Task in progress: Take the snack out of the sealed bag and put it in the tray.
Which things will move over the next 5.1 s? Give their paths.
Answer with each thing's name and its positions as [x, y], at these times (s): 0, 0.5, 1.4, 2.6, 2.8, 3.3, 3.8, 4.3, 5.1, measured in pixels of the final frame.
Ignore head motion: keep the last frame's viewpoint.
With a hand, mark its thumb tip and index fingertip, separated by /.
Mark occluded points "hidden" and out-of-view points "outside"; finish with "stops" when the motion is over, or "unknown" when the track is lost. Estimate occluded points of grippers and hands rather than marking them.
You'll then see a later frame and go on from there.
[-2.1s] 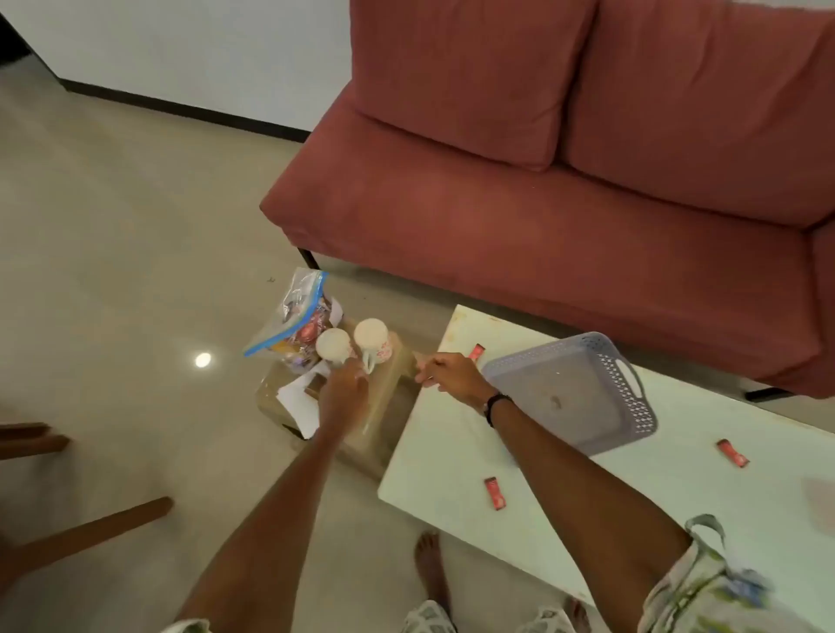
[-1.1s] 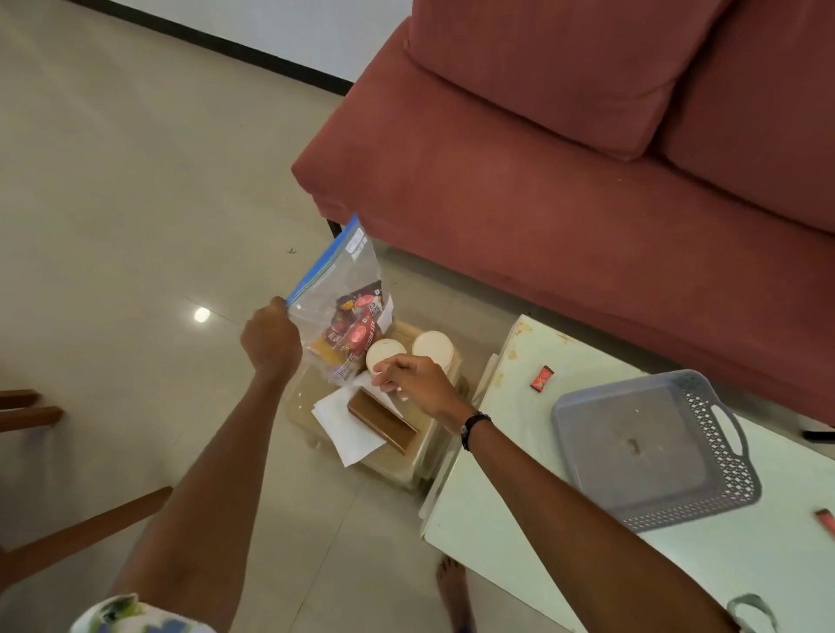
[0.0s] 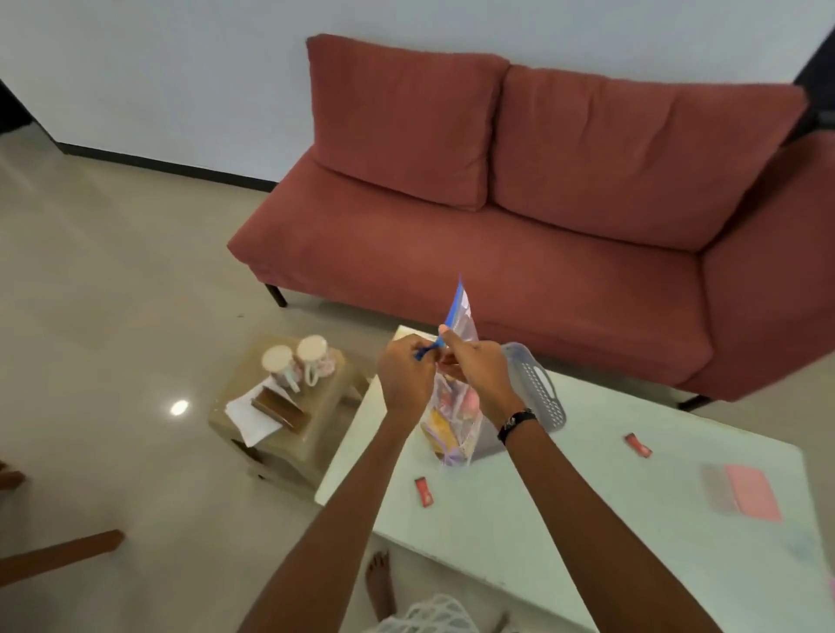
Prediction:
clear zip bag with blue seal: [454, 385] [580, 485] [516, 511] [555, 464] [555, 446] [565, 520] [566, 500] [560, 517] [558, 530]
left hand: [437, 352]/[438, 354] [588, 455]/[569, 457] [516, 497]/[513, 508] [541, 494]/[548, 518] [543, 477]/[548, 508] [553, 491]/[536, 512] [554, 475]/[539, 493] [546, 463]/[537, 457] [532, 445]/[526, 443]
right hand: [442, 330]/[442, 362] [565, 440]/[562, 444] [521, 491]/[522, 479] [560, 503]/[565, 531] [563, 491]/[563, 519] [549, 493]/[564, 520] [581, 496]/[592, 521] [561, 481]/[558, 497] [576, 463]/[573, 476]

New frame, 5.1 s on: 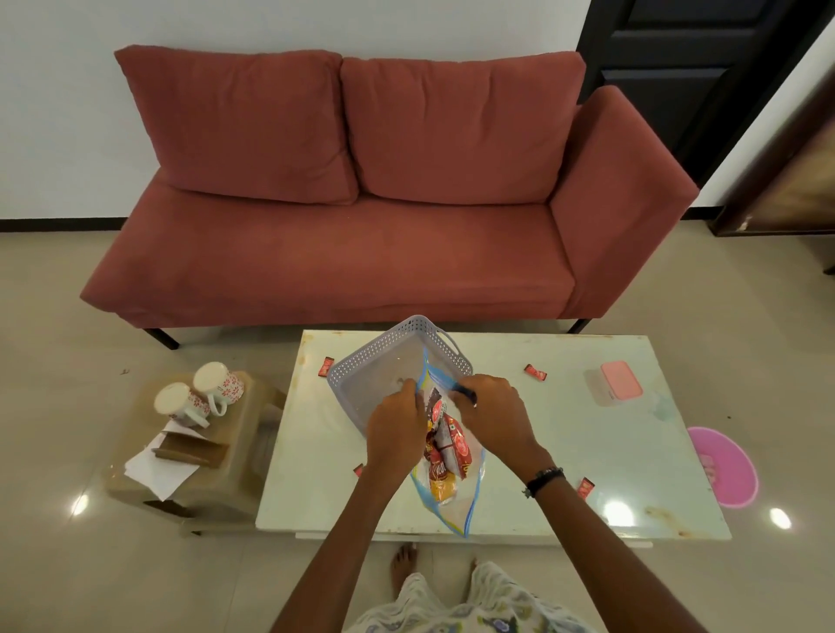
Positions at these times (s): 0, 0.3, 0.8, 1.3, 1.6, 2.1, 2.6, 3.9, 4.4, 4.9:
clear zip bag with blue seal: [446, 444] [441, 431] [445, 434] [440, 454] [431, 449] [405, 400] [388, 348] [403, 356] [389, 361] [388, 367]
salted peanuts packet: hidden [432, 403] [423, 413] [413, 423] [408, 428] [415, 366] [430, 270] [423, 329] stops
red and yellow snack packet: [454, 444] [455, 438] [436, 443] [432, 473] [425, 461] [400, 407] [384, 357] [394, 365] [388, 368] [382, 380]
red and yellow snack packet: [440, 476] [437, 468] [421, 466] [406, 465] [402, 465] hidden hidden [386, 371] [381, 379] [376, 388]
left hand: [417, 385]/[415, 387] [386, 380]/[382, 390] [411, 378]/[414, 393] [389, 387]/[390, 399] [388, 383]/[389, 395] [360, 351]/[367, 363] [337, 322]/[344, 330] [364, 339]/[369, 343] [372, 345]/[365, 346] [365, 359]/[356, 357]
right hand: [456, 388]/[458, 400] [489, 378]/[488, 390] [483, 410]/[470, 395] [436, 467]/[426, 450] [442, 426]/[428, 423] [436, 352]/[446, 352] [457, 263]/[467, 268] [433, 323]/[435, 320] [394, 357]/[390, 361] [390, 379]/[390, 376]

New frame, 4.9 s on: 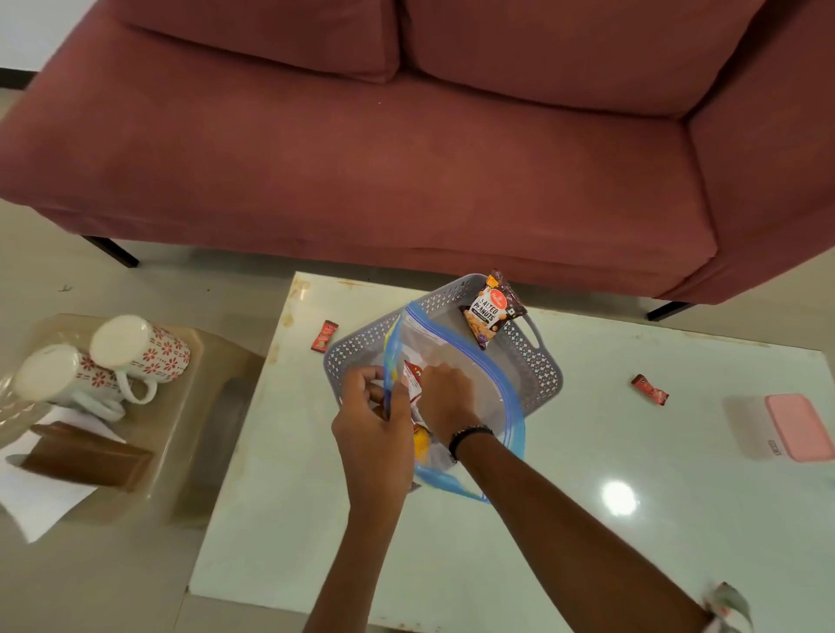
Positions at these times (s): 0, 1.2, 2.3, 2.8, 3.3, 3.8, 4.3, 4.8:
clear zip bag with blue seal: [450, 398] [465, 390] [460, 381] [442, 397] [456, 421] [428, 432] [434, 393] [424, 386]
red and yellow snack packet: [415, 381] [583, 326] [528, 349] [537, 347] [540, 354] stops
red and yellow snack packet: [420, 441] hidden [446, 407] [435, 412] [421, 430] [419, 436] [447, 364] [543, 289]
left hand: [402, 372]/[385, 368] [421, 351]/[411, 353] [424, 339]/[403, 336] [399, 361]/[378, 353] [393, 389]/[380, 374] [362, 396]/[357, 390] [360, 354]/[351, 350] [360, 354]/[350, 347]
right hand: [432, 389]/[431, 380] [649, 312]/[637, 301] [537, 342]/[533, 335] [555, 323]/[550, 320] [403, 387]/[392, 385] [426, 406]/[416, 402] [460, 346]/[461, 335] [556, 279]/[565, 277]

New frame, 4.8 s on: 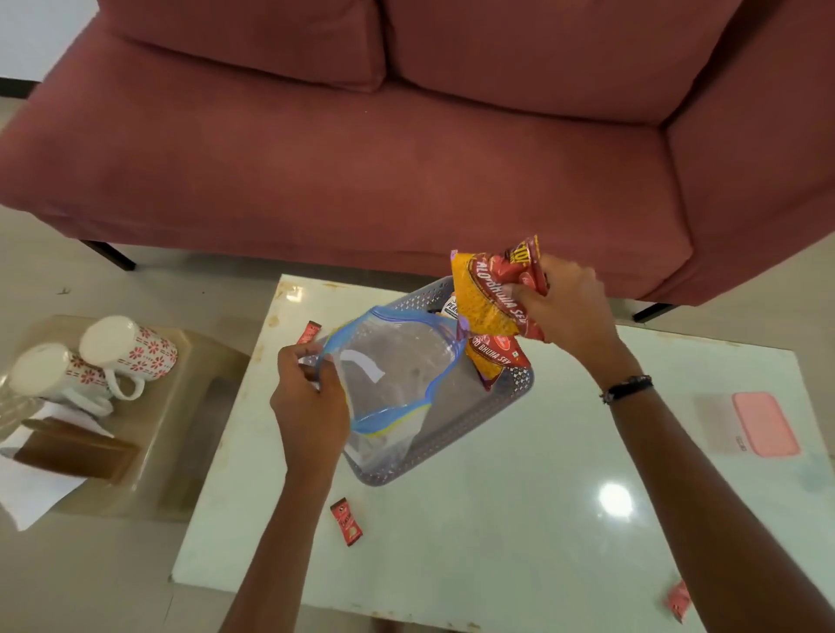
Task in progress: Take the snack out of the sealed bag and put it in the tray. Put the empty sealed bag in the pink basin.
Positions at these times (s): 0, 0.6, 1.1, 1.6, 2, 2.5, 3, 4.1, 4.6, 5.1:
clear zip bag with blue seal: [385, 381] [362, 375] [370, 376] [382, 379] [404, 387] hidden hidden outside outside outside
red and yellow snack packet: [498, 290] [472, 334] [461, 348] stops
left hand: [324, 351]/[316, 344] [305, 359]/[294, 354] [325, 354]/[306, 348] [333, 354]/[315, 346] [337, 355]/[326, 348] [366, 304]/[334, 306] [489, 476]/[460, 336] [784, 605]/[805, 593] outside/[769, 555] outside
right hand: [509, 281]/[520, 279] [478, 325]/[488, 325] [473, 332]/[474, 325] [473, 335]/[479, 323] [488, 434]/[487, 390] [603, 451]/[644, 429] unknown

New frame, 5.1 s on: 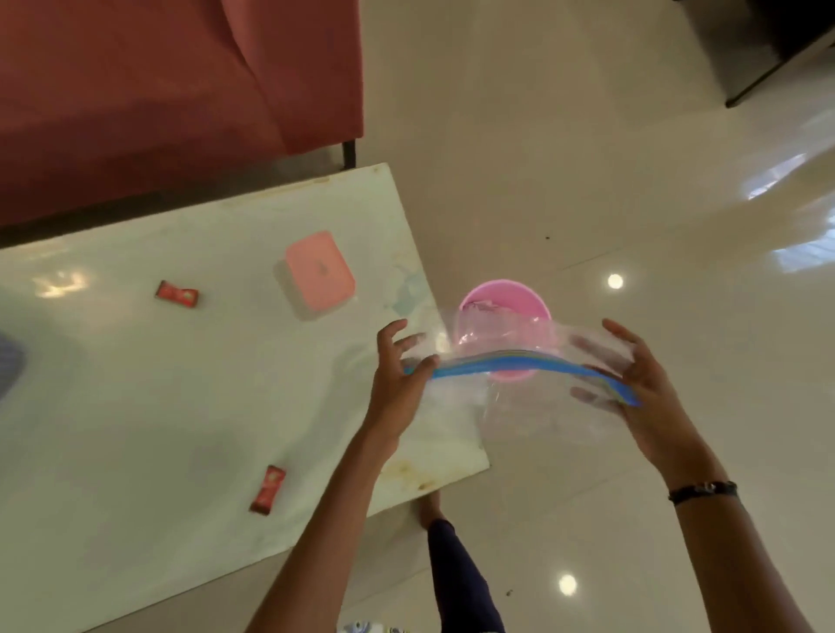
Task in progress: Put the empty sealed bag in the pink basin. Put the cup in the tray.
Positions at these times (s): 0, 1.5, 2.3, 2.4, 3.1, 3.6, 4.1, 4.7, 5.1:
clear zip bag with blue seal: [519, 369] [508, 322] [400, 421] [400, 421] hidden hidden hidden hidden hidden
left hand: [434, 359]/[413, 324] [500, 339]/[497, 314] [83, 491]/[82, 458] [8, 522]/[6, 487] outside outside outside outside outside
right hand: [595, 362]/[600, 325] [532, 326]/[532, 306] [198, 435]/[167, 416] [128, 463]/[94, 446] outside outside outside outside outside

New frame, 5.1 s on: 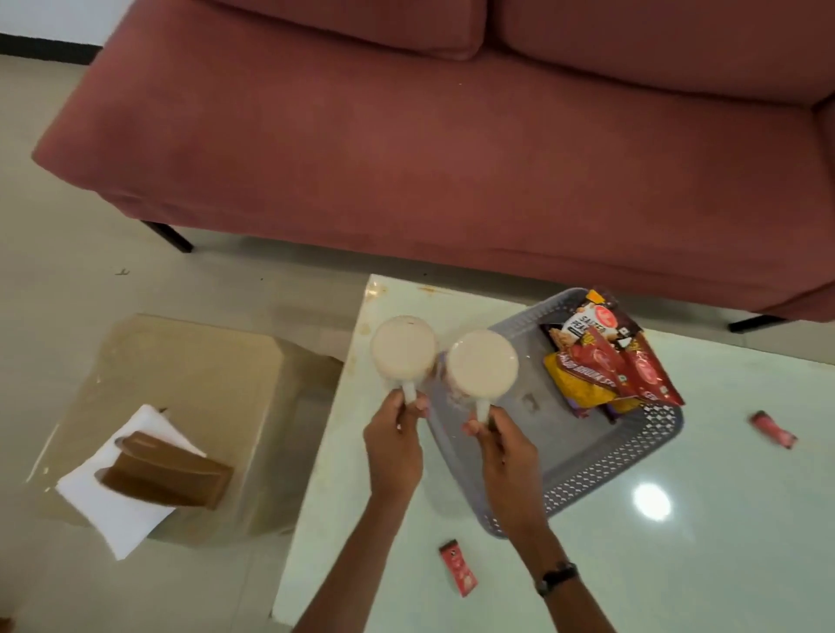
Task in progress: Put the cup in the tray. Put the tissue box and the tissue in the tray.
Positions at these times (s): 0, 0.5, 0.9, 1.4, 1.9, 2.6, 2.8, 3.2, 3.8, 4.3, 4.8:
white mug with red flowers: [404, 352] [530, 365] [524, 359] [532, 354] stops
white mug with red flowers: [480, 368] [606, 403] [575, 413] [558, 415] [560, 409] stops
brown wooden tissue holder: [166, 472] [166, 472] [166, 472] [166, 472] [166, 472] [166, 472] [166, 472] [174, 460] [250, 434] [478, 416] [477, 421]
left hand: [416, 401]/[424, 415] [538, 402]/[546, 407] [516, 394]/[520, 401] [505, 382]/[510, 382] [501, 388]/[506, 377] [349, 441]/[355, 423] [227, 480]/[228, 458] [130, 499]/[102, 502] [236, 482]/[204, 452] [497, 457]/[467, 410] [494, 459]/[473, 423]
right hand: [477, 424]/[478, 444] [603, 456]/[599, 462] [565, 460]/[576, 477] [523, 437]/[518, 435] [519, 430]/[516, 427] [391, 427]/[387, 419] [271, 445]/[260, 438] [151, 479]/[170, 453] [249, 467]/[247, 448] [505, 449]/[498, 442] [512, 443]/[501, 442]

